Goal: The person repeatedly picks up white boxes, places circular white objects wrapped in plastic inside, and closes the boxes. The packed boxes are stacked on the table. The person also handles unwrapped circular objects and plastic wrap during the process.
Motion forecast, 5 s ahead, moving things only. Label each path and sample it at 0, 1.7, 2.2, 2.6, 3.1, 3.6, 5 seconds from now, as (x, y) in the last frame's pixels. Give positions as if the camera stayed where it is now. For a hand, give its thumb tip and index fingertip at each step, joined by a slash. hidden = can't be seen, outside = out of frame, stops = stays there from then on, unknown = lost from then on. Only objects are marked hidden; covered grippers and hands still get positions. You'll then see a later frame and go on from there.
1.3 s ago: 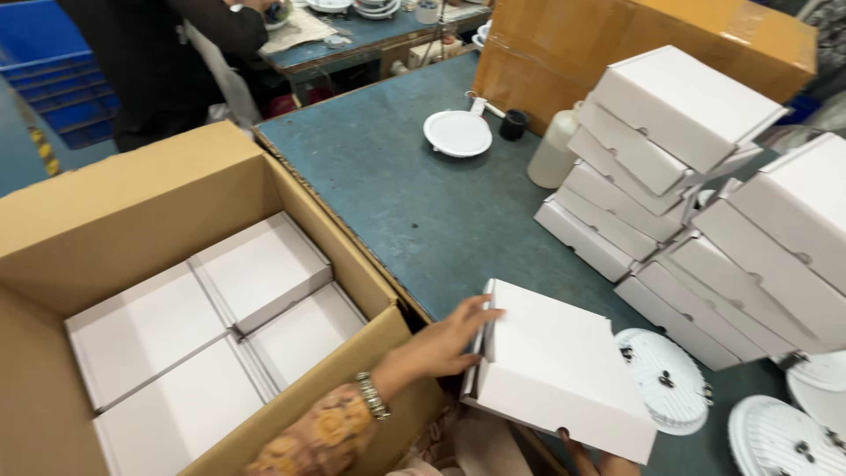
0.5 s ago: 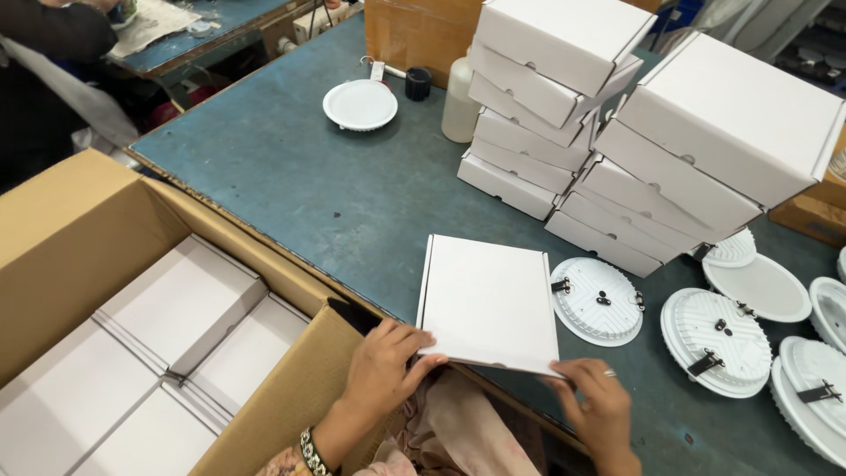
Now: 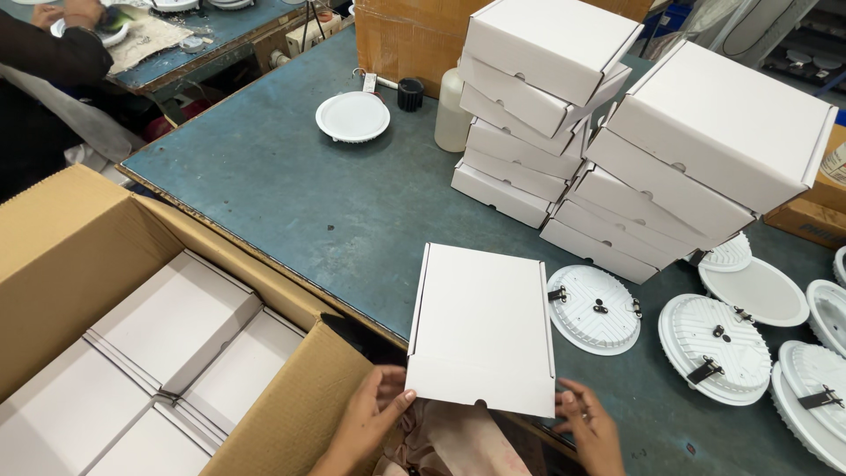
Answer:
white cardboard box: (481, 324) (487, 319) (533, 336) (635, 408) (546, 367) (548, 365) (559, 30)
right hand: (565, 392)/(562, 379) (534, 406)/(549, 383) (579, 408)/(595, 383) (667, 407)/(643, 380) (646, 400)/(652, 390) (650, 400)/(634, 381) (562, 99)/(588, 47)

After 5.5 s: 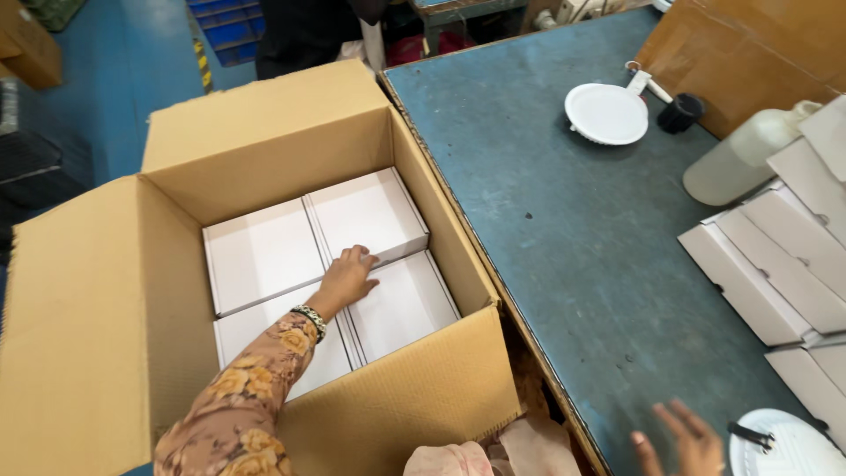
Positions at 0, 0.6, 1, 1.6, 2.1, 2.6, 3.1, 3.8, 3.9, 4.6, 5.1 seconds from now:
white cardboard box: (366, 218) (366, 222) (358, 215) (391, 223) (391, 255) (697, 463) outside (672, 455) (676, 458) (659, 417) (678, 424)
round white LED light: hidden hidden hidden hidden hidden hidden hidden (614, 425) (634, 418) (634, 427) (634, 427)
clear plastic bag: hidden hidden hidden hidden hidden hidden hidden (636, 446) (663, 443) (627, 426) (627, 426)
left hand: (382, 281)/(380, 256) (400, 273)/(413, 247) (373, 248)/(395, 221) (384, 242)/(380, 213) (376, 267)/(389, 223) (599, 453)/(707, 453) outside (584, 329)/(592, 296) (588, 350)/(593, 298) (535, 401)/(576, 376) (547, 414)/(588, 384)
right hand: (637, 432)/(659, 409) (602, 471)/(622, 456) outside/(631, 464) outside/(635, 471) outside/(631, 474) outside outside outside outside (734, 390)/(806, 362) (706, 427)/(757, 406)

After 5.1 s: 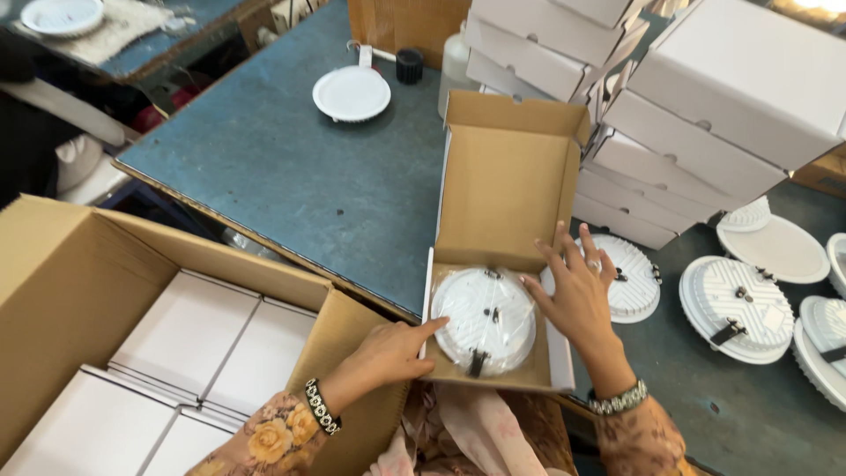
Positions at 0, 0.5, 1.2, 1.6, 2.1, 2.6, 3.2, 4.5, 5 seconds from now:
round white LED light: (484, 321) (486, 317) (507, 317) (533, 309) (532, 316) (547, 297) (539, 296) (546, 321) (567, 332)
clear plastic bag: (484, 324) (485, 320) (505, 316) (528, 307) (527, 309) (547, 288) (544, 269) (549, 297) (546, 319)
left hand: (426, 363)/(442, 316) (441, 368)/(447, 319) (499, 370)/(494, 287) (534, 328)/(538, 270) (531, 319)/(526, 292) (553, 279)/(538, 272) (508, 234)/(506, 242) (509, 233)/(507, 243) (545, 283)/(537, 274)
right hand: (522, 285)/(536, 247) (504, 374)/(502, 348) (536, 322)/(543, 319) (540, 330)/(549, 298) (545, 290)/(548, 298) (577, 261)/(565, 273) (601, 281)/(594, 285) (586, 314)/(571, 301) (558, 324)/(553, 298)

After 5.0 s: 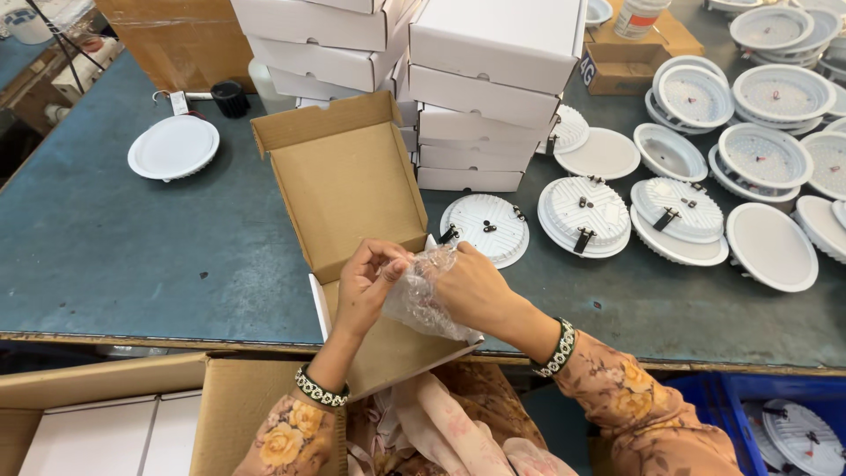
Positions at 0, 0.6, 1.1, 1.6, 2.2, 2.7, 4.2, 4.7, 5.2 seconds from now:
white cardboard box: (373, 284) (373, 284) (373, 284) (373, 284) (379, 291) (389, 293) (355, 313) (367, 297) (372, 309)
round white LED light: (426, 301) (406, 303) (461, 299) (686, 190) (674, 203) stops
clear plastic bag: (423, 294) (408, 312) (415, 300) (388, 241) (396, 295) (395, 295) hidden hidden hidden
left hand: (401, 264)/(397, 257) (367, 318)/(373, 303) (347, 309)/(361, 291) (315, 293)/(333, 267) (334, 318)/(346, 313) (332, 330)/(347, 314) (382, 438)/(395, 414) (316, 386)/(317, 364) (329, 397)/(310, 357)
right hand: (437, 293)/(425, 271) (430, 318)/(425, 283) (509, 285)/(503, 265) (696, 220)/(680, 219) (613, 208)/(618, 204) (427, 203)/(411, 214) (428, 344)/(413, 317) (425, 352)/(420, 336) (441, 372)/(435, 344)

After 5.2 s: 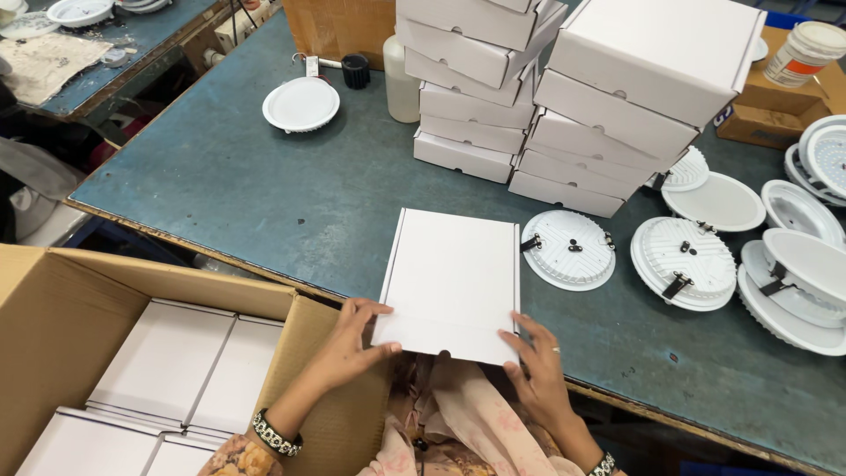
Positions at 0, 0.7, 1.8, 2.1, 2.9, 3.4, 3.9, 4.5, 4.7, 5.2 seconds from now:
white cardboard box: (452, 284) (451, 283) (446, 274) (458, 256) (609, 113) outside stops
left hand: (397, 350)/(387, 311) (386, 324)/(373, 294) (379, 343)/(393, 279) (385, 311)/(401, 274) (394, 298)/(388, 258) (399, 314)/(407, 296) (241, 286)/(246, 276) (246, 389)/(232, 388) (269, 421)/(261, 425) (255, 466)/(255, 439)
right hand: (504, 361)/(504, 334) (509, 348)/(515, 328) (492, 358)/(496, 308) (498, 339)/(502, 304) (644, 273)/(666, 269) (727, 70)/(775, 21) (560, 267)/(579, 244) (517, 322)/(519, 321) (519, 327)/(520, 324) (510, 334)/(511, 327)

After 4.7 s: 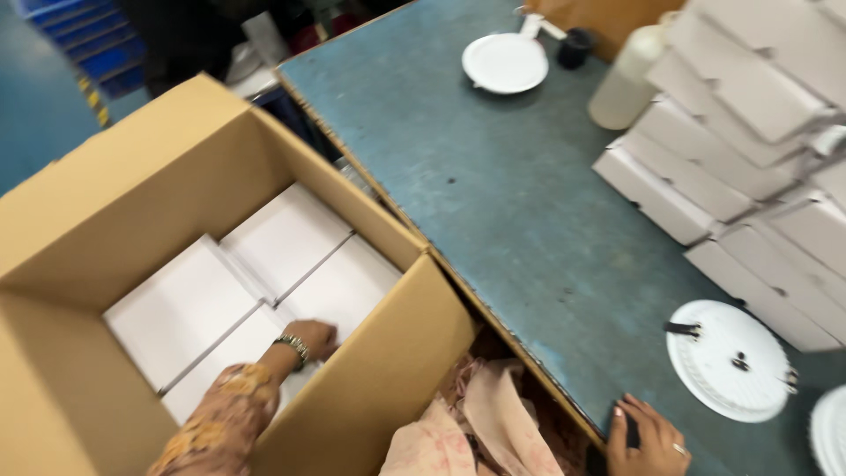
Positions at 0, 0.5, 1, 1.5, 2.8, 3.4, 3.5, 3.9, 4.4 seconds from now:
white cardboard box: (231, 370) (252, 391) (245, 367) (226, 224) (607, 371) (609, 391) (619, 393) (648, 374) (610, 346)
plastic-wrapped round white LED light: hidden hidden hidden hidden hidden hidden hidden (613, 372) (591, 364)
left hand: (338, 342)/(330, 340) (312, 371)/(320, 347) (260, 386)/(283, 331) (156, 257)/(126, 199) (573, 440)/(621, 402) (514, 424)/(596, 416) (531, 426)/(605, 398) (600, 254)/(592, 224) (514, 158)/(512, 173)
right hand: (619, 411)/(623, 409) (614, 419)/(619, 412) (615, 419)/(620, 413) (609, 415)/(612, 407) (588, 442)/(568, 429) (598, 453)/(581, 444) (626, 466)/(596, 448) (601, 439)/(607, 419) (595, 450)/(612, 430)

